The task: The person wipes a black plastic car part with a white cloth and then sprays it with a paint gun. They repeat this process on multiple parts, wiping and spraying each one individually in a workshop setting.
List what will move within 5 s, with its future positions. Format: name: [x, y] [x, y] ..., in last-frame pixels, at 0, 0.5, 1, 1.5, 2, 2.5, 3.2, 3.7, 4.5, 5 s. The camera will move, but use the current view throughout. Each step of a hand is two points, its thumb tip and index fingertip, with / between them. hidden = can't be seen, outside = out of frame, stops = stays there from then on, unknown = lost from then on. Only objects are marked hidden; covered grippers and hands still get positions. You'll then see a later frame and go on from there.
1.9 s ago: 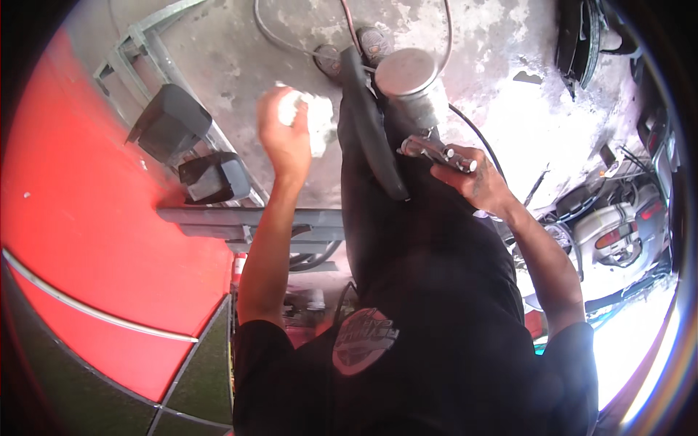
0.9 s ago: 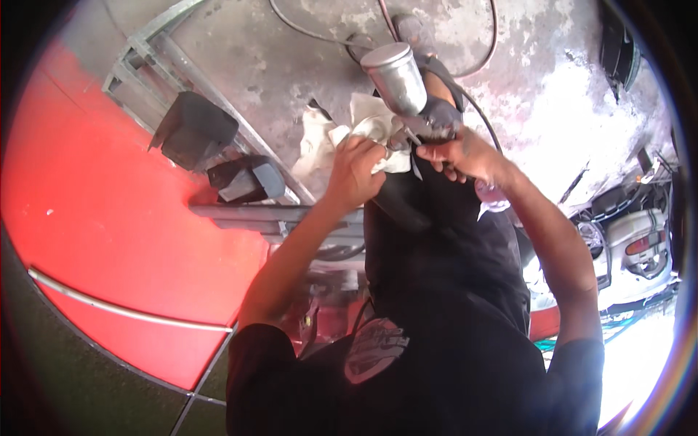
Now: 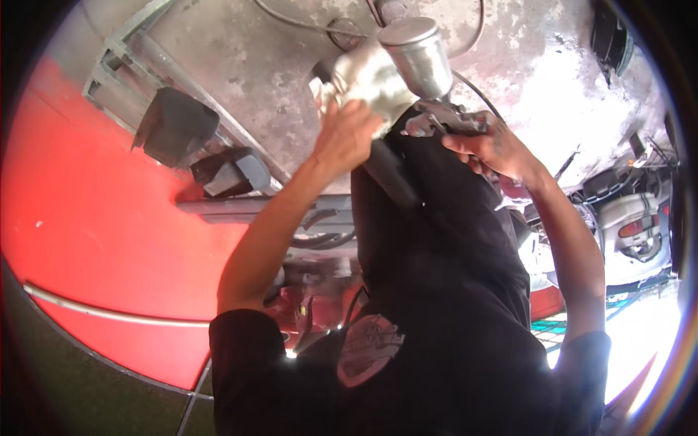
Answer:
silver paint spray gun: [430, 87] [462, 136] [507, 122] [501, 119] [459, 92] [440, 73] [439, 78] [446, 54] [438, 78] [429, 82]
white cloth: [360, 85] [367, 125] [353, 146] [377, 130] [380, 146] [330, 81] [352, 112] [376, 130] [349, 134] [369, 74]
black L-shaped plastic mud flap: [382, 158] [355, 165] [366, 175] [382, 112] [372, 101] [374, 122] [378, 118] [403, 122] [392, 158] [402, 150]
left hand: [364, 132]/[374, 124] [407, 181]/[396, 163] [402, 173]/[380, 152] [380, 104]/[365, 106] [379, 127]/[366, 124] [384, 112]/[381, 102] [415, 158]/[409, 141] [420, 192]/[422, 159] [336, 187]/[330, 176] [388, 112]/[389, 105]
right hand: [445, 140]/[455, 147] [485, 198]/[481, 192] [518, 190]/[518, 195] [501, 184]/[505, 194] [478, 165]/[469, 143] [451, 138]/[452, 126] [460, 150]/[454, 130] [475, 116]/[459, 92] [467, 148]/[457, 130] [460, 148]/[441, 133]

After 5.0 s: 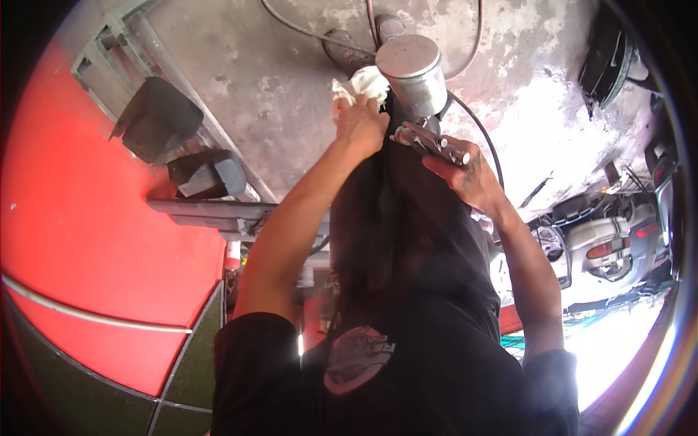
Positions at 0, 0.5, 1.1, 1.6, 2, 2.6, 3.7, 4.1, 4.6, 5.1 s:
silver paint spray gun: [421, 106] [438, 104] [417, 96] [418, 96] [422, 90] [432, 77] [426, 97] [432, 88] [451, 96] [408, 110]
white cloth: [360, 90] [365, 90] [366, 95] [331, 71] [379, 104] [364, 97] [368, 105] [300, 94] [329, 110] [348, 121]
black L-shaped plastic mud flap: [384, 169] [381, 168] [381, 165] [381, 149] [384, 154] [382, 150] [381, 150] [368, 142] [408, 172] [407, 191]
left hand: [375, 130]/[376, 123] [379, 136]/[381, 124] [362, 107]/[358, 102] [322, 67]/[318, 56] [377, 102]/[372, 93] [382, 118]/[389, 108] [377, 113]/[367, 102] [307, 111]/[306, 92] [337, 125]/[335, 105] [351, 143]/[351, 129]
right hand: [443, 173]/[426, 156] [449, 175]/[441, 153] [427, 167]/[420, 148] [435, 166]/[426, 145] [439, 155]/[435, 139] [448, 142]/[444, 125] [448, 163]/[440, 144] [445, 161]/[450, 129] [466, 174]/[469, 151] [436, 175]/[416, 145]

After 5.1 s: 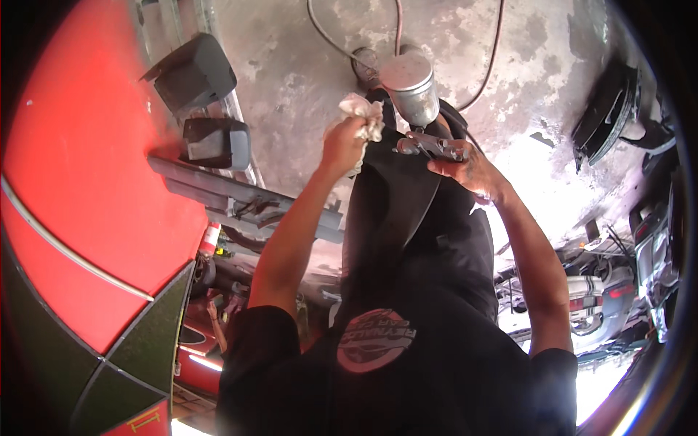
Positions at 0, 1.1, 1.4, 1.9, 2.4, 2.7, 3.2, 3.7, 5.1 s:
silver paint spray gun: [417, 111] [425, 142] [426, 139] [413, 142] [430, 130] [379, 174] [365, 86] outside hidden
white cloth: [363, 118] [374, 150] [375, 134] [325, 224] [340, 205] [301, 191] [343, 223] [310, 256] [314, 338]
black L-shaped plastic mud flap: [401, 183] [400, 202] [395, 195] [382, 199] [367, 174] [309, 135] [294, 139] [233, 184] [145, 347]
left hand: [360, 137]/[364, 124] [391, 178]/[401, 167] [378, 160]/[381, 149] [353, 264]/[349, 230] [351, 227]/[346, 188] [315, 165]/[319, 146] [283, 190]/[320, 162] [278, 247]/[275, 198] [240, 373]/[231, 313]
right hand: [430, 167]/[417, 142] [442, 193]/[420, 165] [437, 194]/[430, 173] [436, 189]/[418, 166] [443, 191]/[441, 176] [396, 252]/[397, 231] [380, 198]/[371, 152] [313, 134]/[355, 107] [225, 393]/[347, 45]

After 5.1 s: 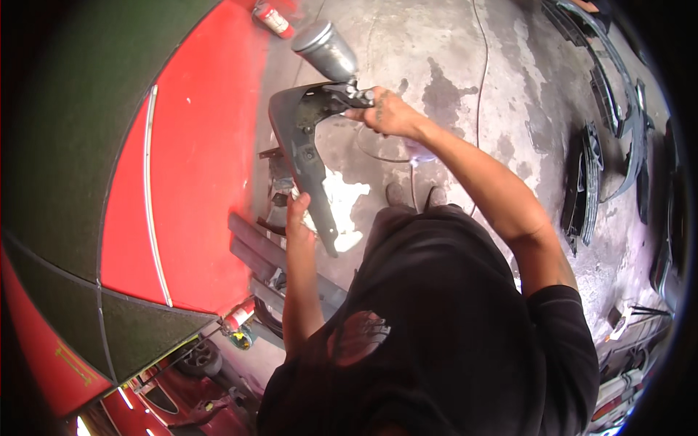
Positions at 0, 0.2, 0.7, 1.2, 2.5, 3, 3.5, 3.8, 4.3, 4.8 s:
silver paint spray gun: [337, 70] [315, 81] [300, 159] [336, 97] [348, 65] [356, 64] [337, 69] [337, 73] [352, 63] [333, 75]
white cloth: [339, 207] [344, 202] [332, 207] [352, 200] [351, 208] [349, 216] stops
black L-shaped plastic mud flap: [299, 142] [310, 152] [301, 147] [321, 149] [319, 146] [304, 151] [312, 153] [313, 148] [302, 148] [310, 151]
left hand: [302, 193]/[315, 175] [290, 179]/[326, 174] [273, 168]/[292, 149] [300, 167]/[331, 156] [346, 193]/[341, 176] [330, 204]/[326, 182] [333, 210]/[329, 185] [338, 210]/[331, 183] [328, 218]/[322, 189] [334, 220]/[327, 189]
right hand: [346, 113]/[363, 107] [334, 120]/[344, 117] [346, 202]/[350, 174] [353, 149]/[358, 139] [366, 110]/[370, 103] [370, 109]/[375, 101] [355, 118]/[360, 106] [361, 122]/[368, 102] [370, 114]/[374, 104] [360, 126]/[363, 117]

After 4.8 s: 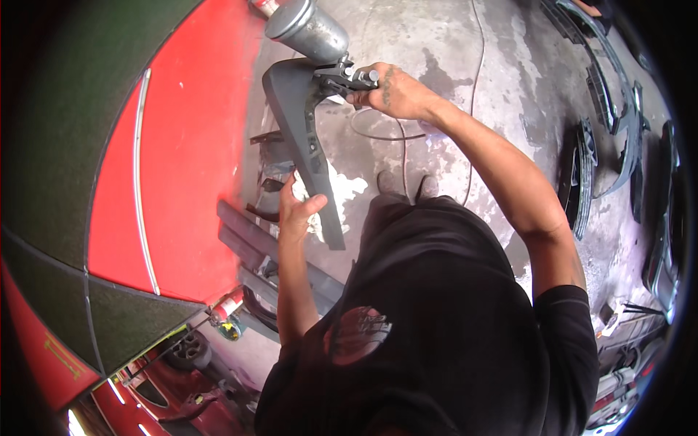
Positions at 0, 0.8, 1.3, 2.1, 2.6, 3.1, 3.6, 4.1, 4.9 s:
silver paint spray gun: [325, 49] [302, 89] [299, 148] [364, 47] [333, 36] [358, 26] [356, 44] [347, 45] [369, 51]
white cloth: [338, 194] [338, 192] [345, 191] [354, 196] [341, 200] [336, 209] [349, 205] [345, 206] [377, 163]
black L-shaped plastic mud flap: [300, 125] [298, 143] [311, 119] [306, 125] [320, 119] [302, 117] [296, 129] [293, 131] [338, 95]
left hand: [323, 196]/[316, 165] [281, 170]/[317, 153] [283, 151]/[314, 130] [333, 188]/[329, 162] [351, 176]/[341, 152] [340, 191]/[328, 164] [333, 206]/[323, 177] [332, 205]/[321, 175] [394, 158]/[364, 138]
right hand: [352, 100]/[355, 92] [343, 139]/[343, 111] [363, 186]/[365, 171] [379, 92]/[386, 82] [355, 86]/[357, 74] [370, 75]/[379, 70] [374, 88]/[383, 83] [372, 97]/[377, 89] [353, 111]/[358, 89]

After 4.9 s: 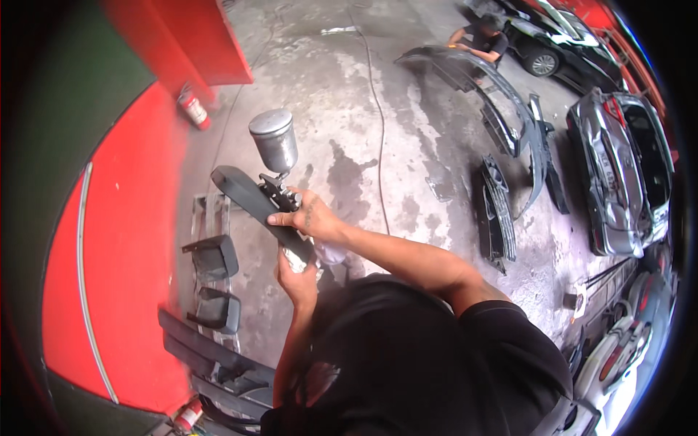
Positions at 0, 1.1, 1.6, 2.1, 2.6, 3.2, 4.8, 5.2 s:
silver paint spray gun: [278, 161] [312, 185] [317, 181] [297, 197] [282, 194] [284, 220] [312, 203] [315, 195]
white cloth: [298, 259] [274, 225] [274, 216] [247, 201] [255, 262] [271, 242] [286, 246] [289, 264]
black L-shaped plastic mud flap: [256, 204] [302, 239] [302, 250] [283, 256] [271, 259] [288, 264] [304, 237] [307, 248]
left hand: [312, 252]/[283, 239] [284, 238]/[275, 226] [281, 225]/[275, 215] [255, 204]/[252, 203] [264, 233]/[258, 224] [282, 243]/[277, 231] [301, 238]/[291, 230] [308, 258]/[296, 255]
right hand: [270, 218]/[272, 197] [299, 239]/[301, 205] [305, 242]/[303, 220] [300, 254]/[294, 221] [292, 249]/[281, 213] [305, 264]/[312, 249] [329, 243]/[331, 231] [330, 239]/[334, 221]

